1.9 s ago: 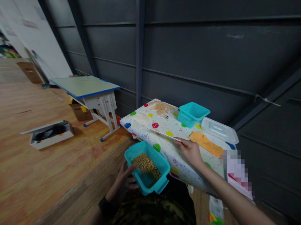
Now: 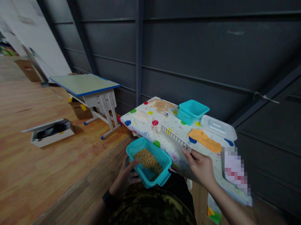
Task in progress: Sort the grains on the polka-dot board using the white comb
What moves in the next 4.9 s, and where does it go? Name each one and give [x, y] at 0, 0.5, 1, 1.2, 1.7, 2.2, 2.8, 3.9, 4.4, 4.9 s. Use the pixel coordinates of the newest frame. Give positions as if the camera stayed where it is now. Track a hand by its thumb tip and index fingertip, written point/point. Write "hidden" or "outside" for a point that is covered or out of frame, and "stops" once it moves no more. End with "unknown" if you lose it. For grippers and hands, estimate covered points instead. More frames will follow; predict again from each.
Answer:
white slotted comb: [174, 139] [171, 136] [171, 131] [170, 132] [169, 145] [167, 134] [167, 140] [166, 133] [165, 134] [161, 128]
teal plastic container with soybeans: [149, 162] [146, 160] [145, 160] [145, 160] [146, 160] [145, 158] [145, 158] hidden [142, 156] [143, 157]
right hand: [184, 149]/[183, 157] [180, 144]/[180, 154] [180, 140]/[181, 150] [177, 140]/[179, 150] [179, 157]/[177, 165] [175, 143]/[176, 152] [176, 154]/[174, 156] [174, 144]/[173, 150] [173, 145]/[171, 148] [168, 134]/[171, 144]

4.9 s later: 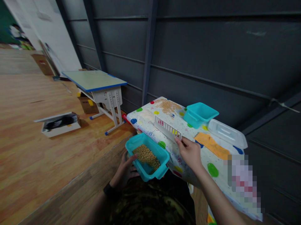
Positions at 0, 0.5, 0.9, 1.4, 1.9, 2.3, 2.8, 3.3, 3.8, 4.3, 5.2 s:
white slotted comb: [167, 129] [170, 141] [171, 153] [172, 115] [167, 119] [171, 121] [173, 122] [176, 127] [182, 135] [183, 143] [181, 147]
right hand: [175, 136]/[177, 146] [178, 152]/[176, 156] [181, 167]/[178, 175] [176, 122]/[180, 132] [174, 126]/[176, 134] [178, 126]/[181, 135] [181, 127]/[180, 132] [186, 133]/[186, 141] [190, 142]/[198, 155] [194, 151]/[197, 163] [190, 158]/[193, 171]

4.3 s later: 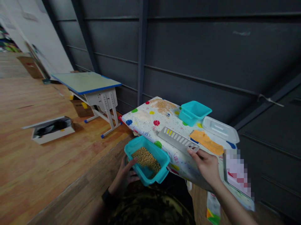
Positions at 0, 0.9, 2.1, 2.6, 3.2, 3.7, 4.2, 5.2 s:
white slotted comb: [178, 141] [177, 145] [171, 131] [173, 131] [178, 135] [177, 149] [171, 114] [163, 118]
right hand: [188, 148]/[192, 161] [185, 156]/[188, 169] [178, 137]/[177, 143] [180, 139]/[180, 145] [185, 143]/[188, 152] [186, 160]/[187, 169] [176, 123]/[174, 129] [167, 128]/[166, 134]

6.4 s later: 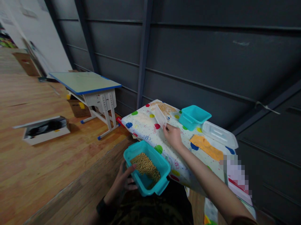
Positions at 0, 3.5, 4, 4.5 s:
white slotted comb: [160, 116] [159, 116] [154, 112] [163, 110]
teal plastic container with soybeans: [147, 167] [142, 169] [141, 168] [140, 166]
right hand: [163, 126]/[162, 132] [162, 124]/[160, 130] [158, 123]/[155, 126] [169, 118]/[168, 123]

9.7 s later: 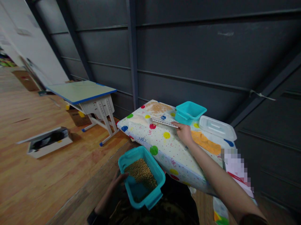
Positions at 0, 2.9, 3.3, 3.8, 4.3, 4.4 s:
white slotted comb: [165, 124] [172, 134] [172, 137] [171, 145] [174, 149] [174, 151]
teal plastic container with soybeans: [142, 176] [144, 173] [144, 173] [145, 171] stops
right hand: [177, 129]/[169, 124] [189, 142]/[181, 136] [187, 142]/[180, 137] [187, 153]/[177, 147] [186, 160]/[181, 158] [185, 163]/[181, 164]

